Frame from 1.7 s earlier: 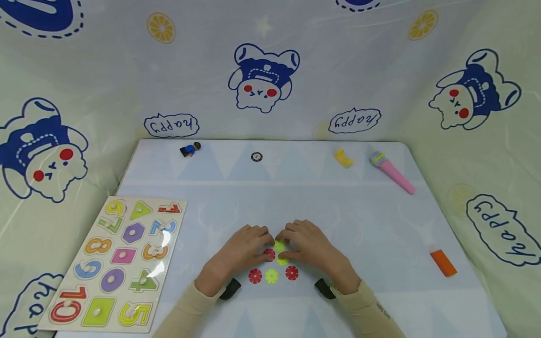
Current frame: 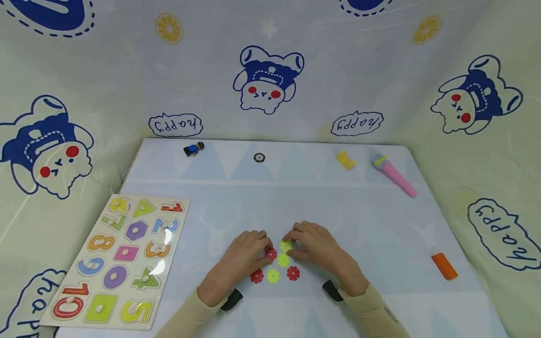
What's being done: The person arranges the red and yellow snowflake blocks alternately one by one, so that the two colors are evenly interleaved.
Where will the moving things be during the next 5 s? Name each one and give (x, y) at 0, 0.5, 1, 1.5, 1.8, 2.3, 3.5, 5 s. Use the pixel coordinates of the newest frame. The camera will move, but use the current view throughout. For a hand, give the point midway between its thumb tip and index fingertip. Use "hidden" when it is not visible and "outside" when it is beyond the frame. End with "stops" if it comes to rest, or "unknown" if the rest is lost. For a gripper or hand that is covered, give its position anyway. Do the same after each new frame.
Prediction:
red snowflake block: (270, 254) (271, 255) (271, 255) (267, 259) (261, 234) (259, 184) stops
yellow snowflake block: (286, 246) (286, 247) (287, 247) (287, 247) (287, 248) (288, 247) (273, 187) (269, 187)
left hand: (269, 258) (268, 257) (268, 258) (265, 261) (261, 236) (257, 188) (255, 189) (267, 189)
right hand: (286, 250) (286, 251) (287, 252) (286, 251) (286, 251) (286, 252) (272, 190) (288, 254)

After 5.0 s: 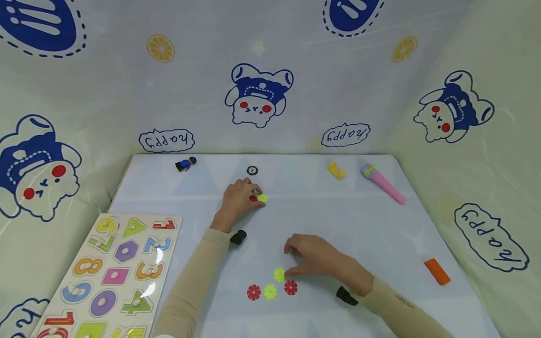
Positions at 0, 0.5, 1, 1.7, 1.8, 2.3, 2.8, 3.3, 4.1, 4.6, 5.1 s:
red snowflake block: (291, 287) (291, 287) (290, 289) (289, 259) (287, 242) (274, 201) stops
right hand: (284, 266) (292, 294) (287, 294) (287, 263) (285, 247) (272, 205) (271, 201) (270, 201) (276, 256) (277, 286) (278, 283)

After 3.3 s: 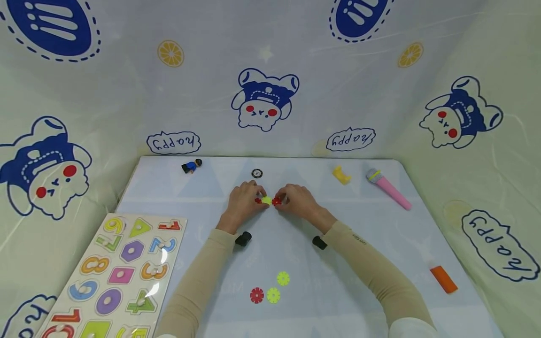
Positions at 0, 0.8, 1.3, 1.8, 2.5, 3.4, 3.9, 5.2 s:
yellow snowflake block: (283, 279) (283, 279) (283, 279) (284, 281) (287, 212) (285, 203) stops
left hand: (265, 202) (274, 202) (274, 202) (274, 203) (275, 203) (274, 203) (284, 203) (285, 204)
right hand: (275, 203) (280, 259) (280, 289) (281, 287) (286, 216) (284, 205) (276, 238) (255, 301)

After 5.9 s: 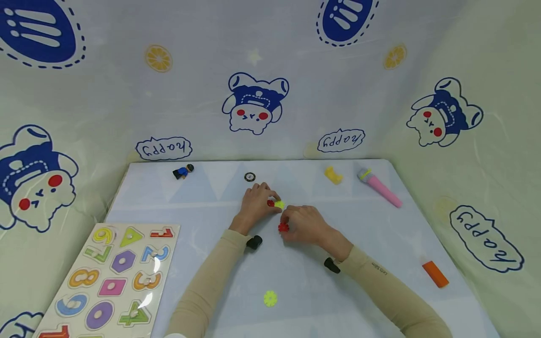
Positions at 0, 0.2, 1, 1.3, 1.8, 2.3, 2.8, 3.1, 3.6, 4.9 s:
red snowflake block: (283, 227) (290, 213) (288, 208) stops
yellow snowflake block: (270, 299) (270, 299) (270, 299) (270, 299) (269, 306) (268, 306) (268, 306) (268, 306) (268, 306) (298, 210)
left hand: (278, 206) (279, 207) (279, 206) (283, 205) (289, 209) stops
right hand: (281, 230) (288, 216) (288, 215) (281, 251) (273, 315) (269, 310) (280, 306) (275, 310) (269, 310) (297, 212)

